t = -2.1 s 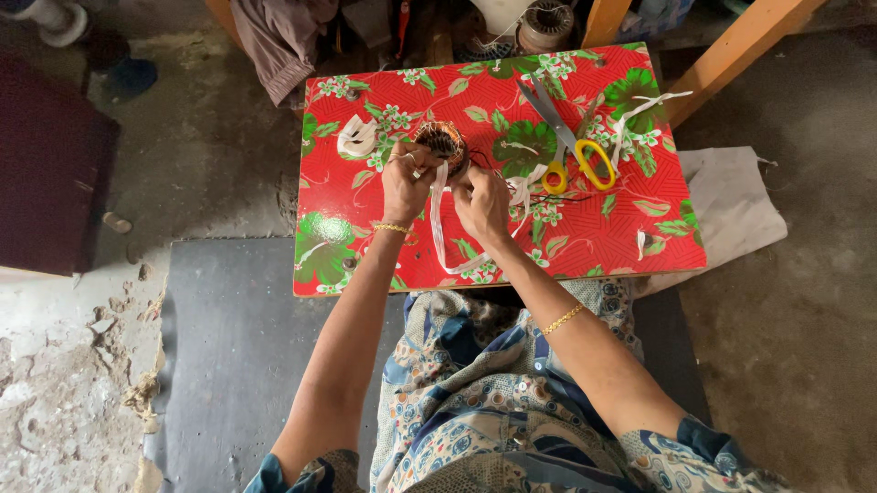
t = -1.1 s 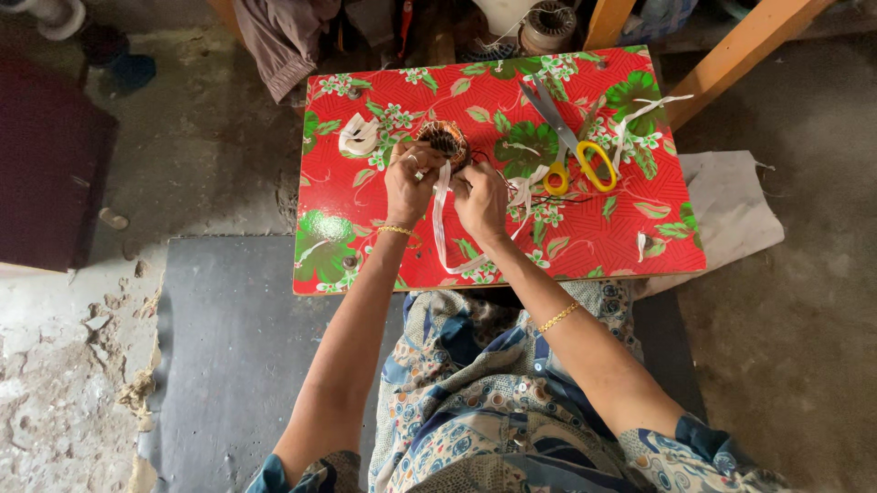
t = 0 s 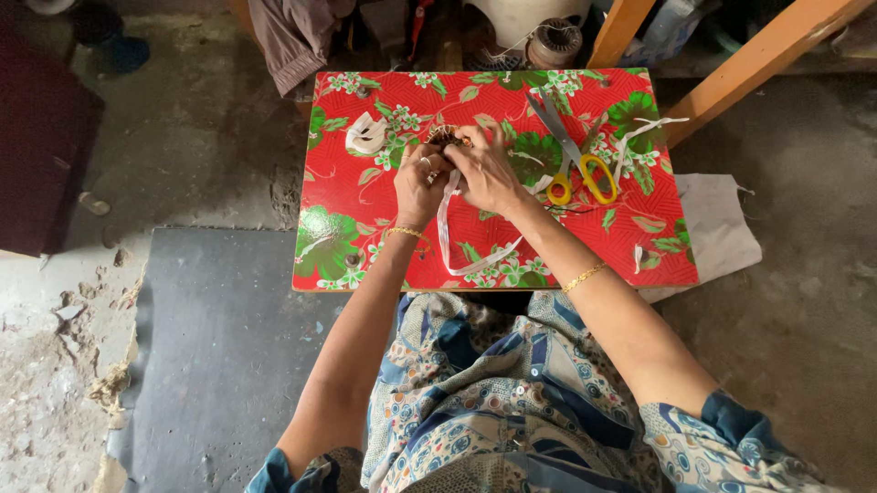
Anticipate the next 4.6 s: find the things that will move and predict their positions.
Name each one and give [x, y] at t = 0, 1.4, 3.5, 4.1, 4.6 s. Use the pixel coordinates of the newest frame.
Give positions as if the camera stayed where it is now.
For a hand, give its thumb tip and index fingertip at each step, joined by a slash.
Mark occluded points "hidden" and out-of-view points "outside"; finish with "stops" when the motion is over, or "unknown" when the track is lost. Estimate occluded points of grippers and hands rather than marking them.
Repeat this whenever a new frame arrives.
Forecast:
long white cloth tape: [444, 233] [450, 242] [502, 136] [458, 218] [509, 112]
right hand: [458, 179]/[451, 156] [462, 180]/[463, 172] [656, 23]/[661, 12] [469, 158]/[463, 155] [601, 21]/[603, 26]

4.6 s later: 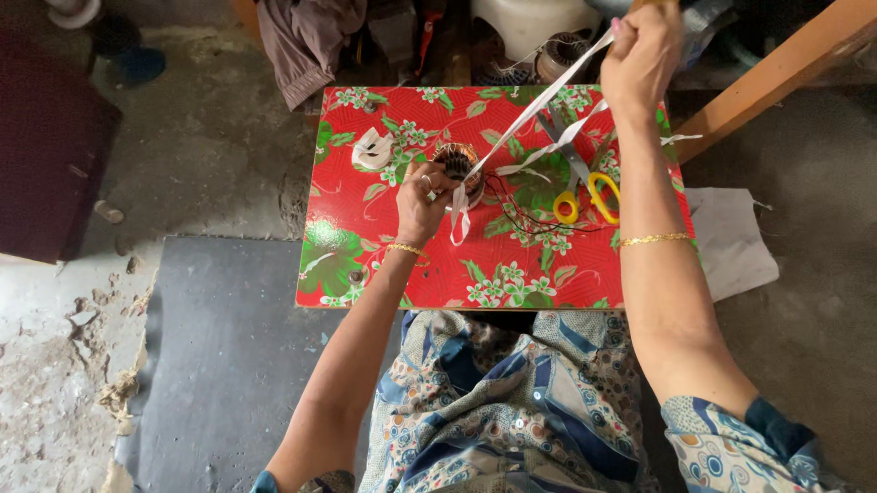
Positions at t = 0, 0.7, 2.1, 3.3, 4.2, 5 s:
long white cloth tape: [518, 125] [466, 189] [476, 146] [471, 141] [516, 162] [461, 139]
right hand: [611, 36]/[614, 41] [469, 160]/[471, 157] [466, 202]/[465, 199] [467, 177]/[483, 179] [460, 157]/[459, 152] [450, 111]/[457, 110]

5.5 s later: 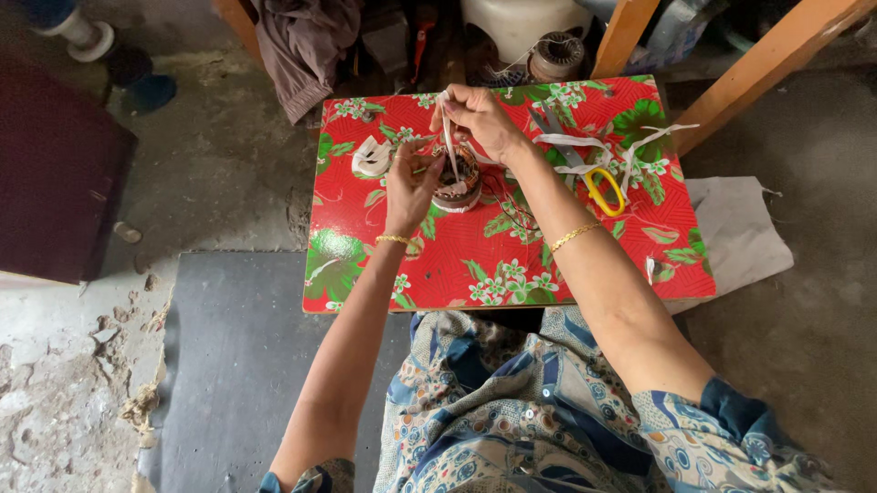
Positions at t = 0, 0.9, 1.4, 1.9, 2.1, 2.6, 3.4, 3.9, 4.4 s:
left hand: [439, 163]/[430, 147] [422, 146]/[410, 137] [433, 133]/[419, 126] [454, 173]/[446, 154] [450, 178]/[448, 167] [449, 167]/[448, 168] [444, 159]/[441, 161] [443, 150]/[441, 155] [447, 149]/[442, 153]
right hand: [442, 106]/[439, 118] [450, 166]/[451, 155] [448, 162]/[450, 161] [448, 158]/[450, 160] [446, 160]/[452, 163] [453, 162]/[452, 154] [453, 170]/[449, 157] [466, 167]/[457, 156] [453, 172]/[456, 158]

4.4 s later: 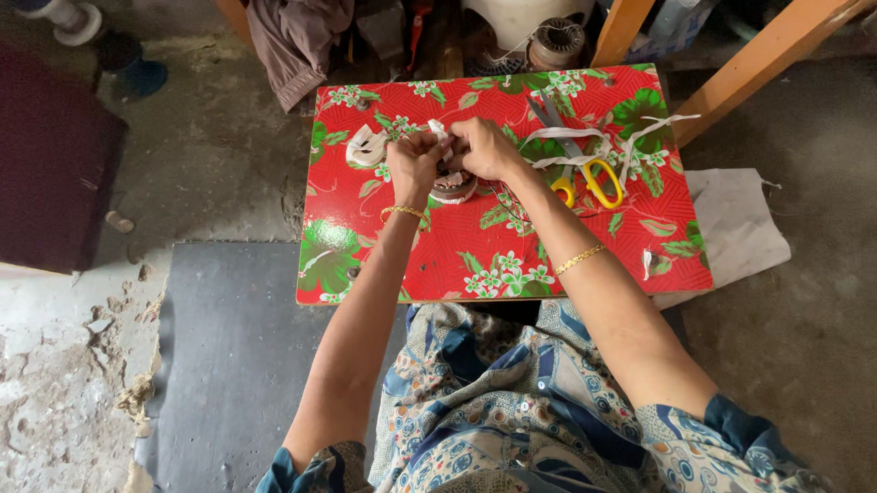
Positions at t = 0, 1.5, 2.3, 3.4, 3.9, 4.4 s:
motor stator with copper windings: [451, 173] [451, 173] [449, 180] [448, 175] [451, 174] [455, 190]
long white cloth tape: [438, 133] [445, 145] [449, 134] [455, 130] [456, 129] [448, 154]
left hand: [447, 140]/[441, 145] [470, 186]/[445, 136] [465, 200]/[449, 175] [459, 204]/[455, 180] [457, 204]/[456, 181] [457, 184]/[437, 178]
right hand: [453, 164]/[456, 150] [446, 152]/[448, 151] [438, 143]/[446, 150] [444, 134]/[453, 150] [447, 133]/[452, 147] [441, 155]/[440, 157]

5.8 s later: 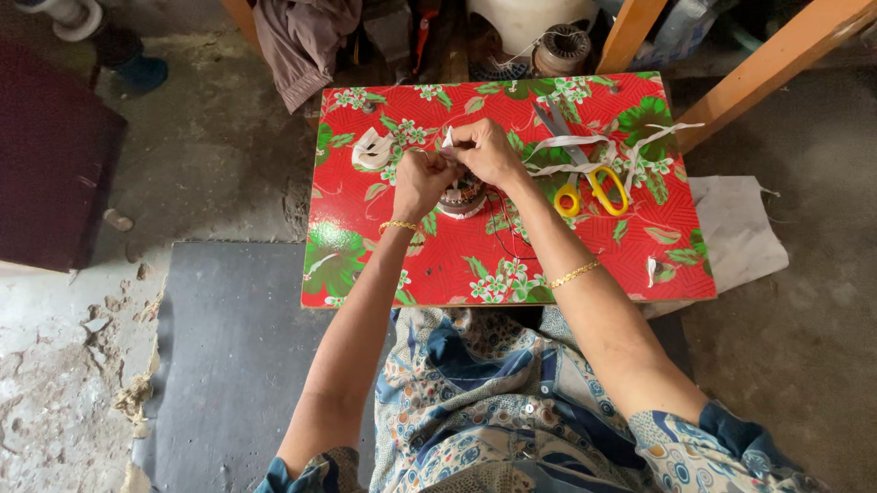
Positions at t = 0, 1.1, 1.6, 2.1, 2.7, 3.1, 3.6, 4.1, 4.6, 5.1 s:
motor stator with copper windings: [460, 186] [462, 182] [456, 177] [453, 169] stops
long white cloth tape: [448, 142] [453, 146] [449, 155] [448, 151] [448, 151] [506, 162] [497, 163] [502, 173] [495, 154] [485, 158]
right hand: [444, 151]/[449, 153] [456, 131]/[460, 133] [475, 200]/[476, 175] [458, 199]/[472, 167] [466, 190]/[465, 171] [539, 140]/[540, 136] [507, 167]/[514, 163] [517, 158]/[523, 157] [516, 167]/[521, 165] [507, 172]/[508, 167]

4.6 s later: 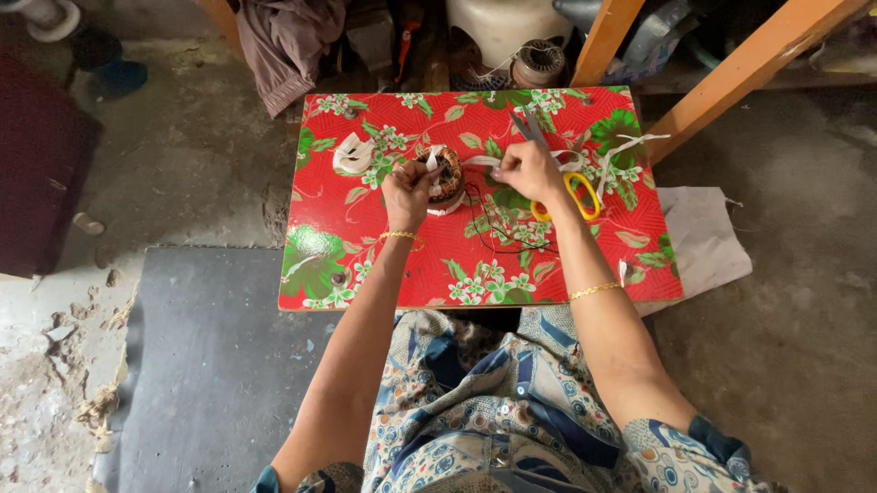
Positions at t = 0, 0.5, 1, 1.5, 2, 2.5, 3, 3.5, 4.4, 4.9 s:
right hand: [501, 175]/[506, 173] [493, 179]/[494, 174] [465, 210]/[466, 204] [462, 210]/[459, 204] [460, 207]/[459, 201] [461, 203]/[460, 197] [464, 201]/[460, 195] [465, 202]/[461, 194] [458, 197]/[458, 193] [459, 202]/[455, 202]

